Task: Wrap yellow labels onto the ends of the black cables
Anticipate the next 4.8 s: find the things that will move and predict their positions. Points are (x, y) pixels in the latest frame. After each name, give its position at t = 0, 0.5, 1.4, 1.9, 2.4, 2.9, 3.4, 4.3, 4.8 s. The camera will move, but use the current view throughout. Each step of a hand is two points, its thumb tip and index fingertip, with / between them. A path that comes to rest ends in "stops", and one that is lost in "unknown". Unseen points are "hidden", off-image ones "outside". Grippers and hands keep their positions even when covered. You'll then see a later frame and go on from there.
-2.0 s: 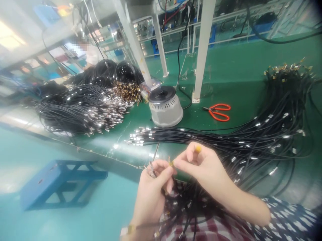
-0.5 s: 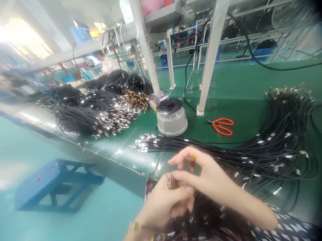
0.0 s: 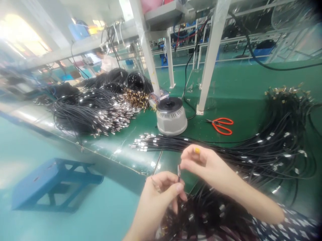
black cable with metal plug: (179, 178) (176, 172) (170, 170) (175, 172) (175, 172) (175, 171) (174, 173) (176, 176) (177, 183)
yellow label: (197, 151) (189, 183) (184, 168) (177, 168) (176, 169) (175, 169) (174, 170) (176, 170) hidden
left hand: (184, 183)/(183, 188) (186, 183)/(185, 179) (178, 173)/(175, 172) (177, 174)/(174, 167) (177, 175)/(174, 168) (177, 170)/(175, 167) (177, 175)/(173, 183) (179, 172)/(179, 182) (184, 193)/(183, 206)
right hand: (182, 160)/(186, 164) (180, 164)/(198, 212) (183, 171)/(192, 164) (177, 171)/(186, 163) (177, 170)/(187, 164) (176, 170)/(186, 167) (177, 167)/(184, 165) (176, 167)/(191, 164) (177, 190)/(179, 170)

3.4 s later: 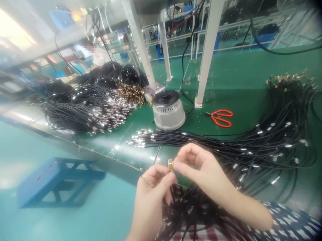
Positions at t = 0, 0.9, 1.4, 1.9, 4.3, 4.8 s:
black cable with metal plug: (171, 170) (173, 173) (173, 180) hidden hidden hidden
left hand: (174, 171)/(170, 179) (175, 168)/(176, 179) (181, 190)/(180, 203) (181, 186)/(181, 193) unknown
right hand: (173, 164)/(181, 161) (172, 164)/(188, 160) (172, 189)/(175, 167) outside (145, 94)/(144, 96) (133, 83)/(121, 74)

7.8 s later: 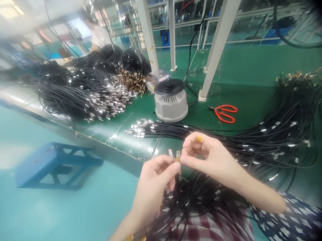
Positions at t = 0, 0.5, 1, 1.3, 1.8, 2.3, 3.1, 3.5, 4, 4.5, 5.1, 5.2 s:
black cable with metal plug: (178, 161) (178, 161) (177, 161) (177, 163) (173, 162) (175, 165) (178, 178) (163, 195) (164, 202) (155, 192) (161, 190) (162, 189)
black cable with metal plug: (171, 156) (172, 156) (168, 157) (165, 161) (162, 160) (163, 160) (166, 163) (180, 162) (181, 170) (175, 166) (168, 161) (170, 161)
yellow label: (179, 159) (178, 159) (178, 159) (177, 162) (174, 159) (176, 160) (169, 182) (165, 195) (165, 202) (153, 191) (162, 190) (162, 189)
yellow label: (199, 139) (197, 139) (197, 140) (198, 143) (201, 144) (200, 141) (197, 143) (187, 160) (183, 159) (178, 158) (178, 160) (176, 163)
left hand: (180, 163)/(178, 171) (181, 163)/(177, 169) (178, 162)/(175, 169) (182, 169)/(174, 172) (178, 164)/(171, 170) (178, 162)/(176, 171) (182, 176)/(185, 194) (180, 165)/(181, 158) (178, 165)/(179, 170) (177, 159)/(173, 160) (174, 169)/(173, 170) (176, 169)/(172, 170)
right hand: (181, 160)/(188, 151) (182, 160)/(186, 152) (181, 160)/(186, 153) (181, 162)/(185, 154) (178, 157)/(187, 150) (177, 156)/(192, 152) (183, 165)/(185, 151) (189, 171)/(184, 180) (184, 174)/(171, 165) (180, 156)/(186, 147) (178, 164)/(187, 153) (177, 166)/(186, 154)

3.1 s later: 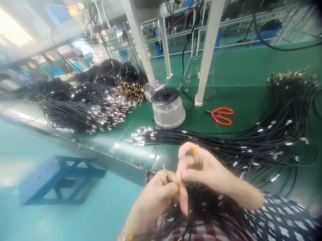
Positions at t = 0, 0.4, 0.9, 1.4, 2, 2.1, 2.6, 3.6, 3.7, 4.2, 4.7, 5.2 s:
black cable with metal plug: (177, 185) (165, 203) (166, 211) (156, 201) (162, 199) (163, 197) (168, 201) (171, 204) (170, 203) (165, 199) (165, 197) (162, 200)
black cable with metal plug: (165, 171) (180, 168) (181, 177) (175, 173) (168, 169) (170, 168) (174, 171) (174, 171) (174, 171) (174, 168) (172, 169) (176, 172)
yellow label: (169, 190) (166, 203) (167, 211) (155, 200) (163, 199) (163, 197) (169, 200) (172, 204) (171, 203) (166, 199) (165, 196) (161, 199)
yellow label: (193, 149) (186, 166) (182, 165) (178, 165) (176, 167) (175, 170) (174, 171) (174, 169) (174, 169) (174, 167) (173, 167) (176, 172)
left hand: (181, 183)/(185, 201) (180, 171)/(181, 165) (178, 172)/(179, 177) (177, 166)/(173, 167) (174, 176)/(173, 177) (176, 176)/(172, 177) (177, 179)/(175, 169) (178, 176)/(174, 169) (176, 172)/(174, 169) (181, 174)/(175, 178) (177, 172)/(175, 180) (181, 177)/(175, 180)
right hand: (181, 172)/(183, 158) (189, 178)/(185, 187) (184, 181)/(171, 172) (179, 163)/(185, 154) (177, 171)/(185, 159) (176, 173)/(184, 160) (174, 171)/(185, 158) (175, 168)/(187, 163) (174, 168)/(187, 164) (177, 164)/(185, 158) (175, 164)/(187, 157) (177, 168)/(192, 162)

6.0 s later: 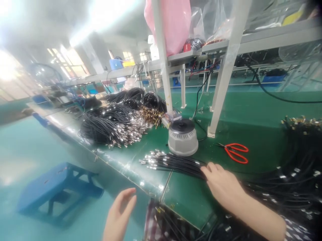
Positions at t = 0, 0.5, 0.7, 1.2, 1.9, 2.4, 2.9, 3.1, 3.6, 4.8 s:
bunch of black cables: (186, 166) (184, 167) (184, 168) (185, 170) (176, 180) (167, 184) (163, 184) (153, 183) (161, 182) (144, 195)
left hand: (139, 193)/(138, 192) (163, 199)/(164, 209) (169, 202)/(170, 211) (183, 192)/(180, 180) (172, 180)/(169, 162) (175, 181)/(176, 178) (177, 178)/(176, 178) (175, 179)/(174, 171) (178, 185)/(172, 168) (178, 199)/(176, 173)
right hand: (215, 179)/(203, 173) (215, 175)/(209, 176) (215, 175)/(211, 175) (210, 179)/(205, 176) (190, 185)/(187, 183) (189, 177)/(187, 181) (170, 170)/(170, 178) (158, 171)/(156, 175) (187, 188)/(186, 185) (150, 186)/(153, 194)

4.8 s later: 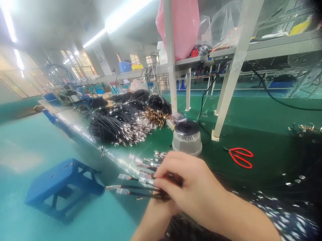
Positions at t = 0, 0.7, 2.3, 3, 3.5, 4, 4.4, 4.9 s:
bunch of black cables: (156, 187) (157, 178) (167, 188) (184, 208) (168, 195) (177, 198) (177, 191) (171, 186)
black cable with metal plug: hidden hidden hidden (202, 187) (199, 197) (200, 207) (202, 200) (192, 197)
black cable with metal plug: hidden hidden hidden (205, 189) (237, 212) (248, 222) (216, 190) outside
left hand: (186, 194)/(183, 172) (182, 183)/(177, 182) (152, 155)/(146, 185) unknown
right hand: (159, 180)/(163, 188) (165, 181)/(163, 191) (257, 204)/(241, 199) (196, 205)/(192, 205) (202, 234)/outside (205, 234)/outside (203, 215)/(206, 222) outside

